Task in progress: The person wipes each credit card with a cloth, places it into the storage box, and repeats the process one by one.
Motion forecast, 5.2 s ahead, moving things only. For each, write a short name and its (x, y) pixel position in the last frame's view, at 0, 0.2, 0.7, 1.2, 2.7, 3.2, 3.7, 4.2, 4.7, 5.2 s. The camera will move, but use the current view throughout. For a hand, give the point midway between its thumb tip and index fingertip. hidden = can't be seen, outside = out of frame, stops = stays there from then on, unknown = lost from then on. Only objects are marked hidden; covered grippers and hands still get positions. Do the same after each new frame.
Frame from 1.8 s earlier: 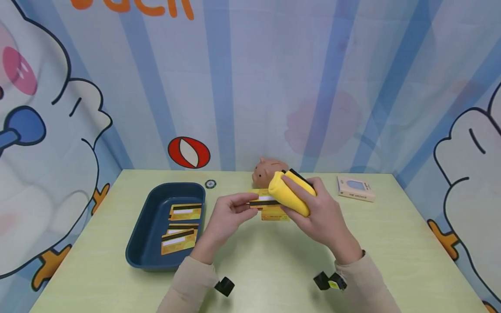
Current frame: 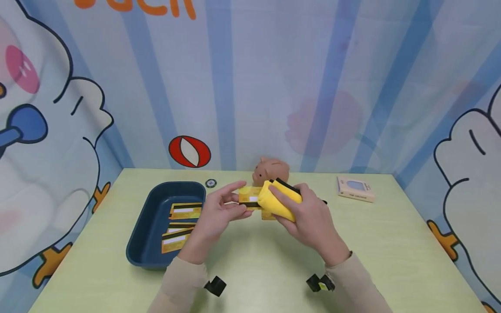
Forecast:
yellow cloth with black edge: (279, 199) (282, 198) (285, 196) (285, 196) (284, 196) (284, 196) (284, 195) (285, 195) (291, 191) (295, 189)
gold credit card: (253, 198) (248, 198) (198, 193) (176, 215) (177, 243) (175, 247) (175, 249) stops
gold credit card: (178, 241) (178, 241) (178, 241) (178, 241) (183, 231) stops
left hand: (247, 191) (239, 191) (193, 188) (174, 207) (174, 230) (173, 233) (172, 232) (173, 230) (226, 208) (259, 210)
right hand: (270, 199) (273, 198) (274, 196) (274, 196) (274, 196) (274, 196) (274, 196) (275, 195) (280, 192) (285, 189)

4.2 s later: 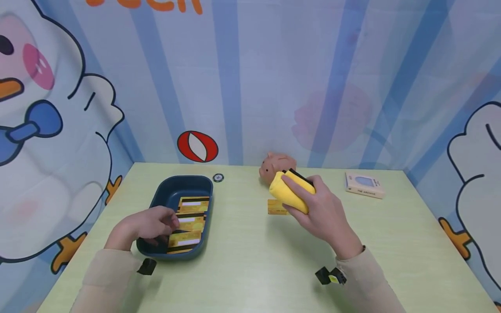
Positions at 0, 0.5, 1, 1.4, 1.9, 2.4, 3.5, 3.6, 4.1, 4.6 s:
yellow cloth with black edge: (291, 190) (298, 186) (302, 185) (303, 184) (302, 185) (302, 185) (281, 195) (281, 195) (283, 194) (291, 193)
gold credit card: (280, 207) (280, 207) (280, 207) (282, 207) (280, 208) (279, 209) hidden hidden (263, 190) (268, 190)
left hand: (182, 223) (232, 202) (265, 205) (270, 200) (272, 204) (272, 206) (277, 192) (275, 191) (267, 186) (262, 183)
right hand: (281, 191) (286, 187) (291, 184) (292, 184) (291, 185) (291, 185) (273, 196) (272, 196) (275, 194) (282, 193)

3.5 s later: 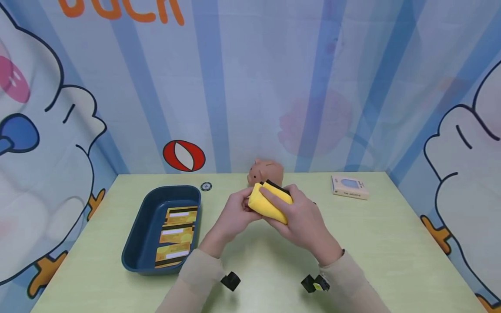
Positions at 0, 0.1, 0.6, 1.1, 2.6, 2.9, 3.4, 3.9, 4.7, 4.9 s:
yellow cloth with black edge: (269, 201) (269, 201) (272, 199) (279, 197) (292, 189) (290, 190) (287, 191) (278, 197) (269, 202) (272, 201)
gold credit card: hidden hidden (250, 197) (255, 196) (261, 201) (262, 198) (263, 200) (259, 201) (253, 193) (251, 191)
left hand: (265, 197) (264, 196) (256, 192) (250, 190) (253, 195) (254, 195) (258, 199) (257, 195) (259, 193) (257, 190)
right hand: (261, 201) (260, 202) (263, 200) (270, 199) (281, 190) (279, 190) (278, 192) (269, 198) (260, 203) (263, 201)

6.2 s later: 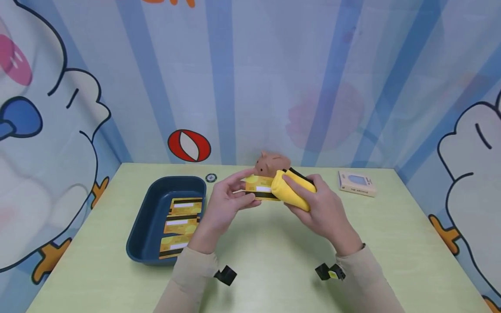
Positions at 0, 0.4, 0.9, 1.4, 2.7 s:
yellow cloth with black edge: (293, 189) (294, 189) (298, 186) (300, 185) (333, 218)
gold credit card: (262, 188) (261, 188) (254, 190) (192, 194) (176, 243)
left hand: (255, 180) (253, 180) (245, 183) (193, 187) (176, 230)
right hand: (282, 189) (282, 188) (286, 187) (289, 185) (320, 216)

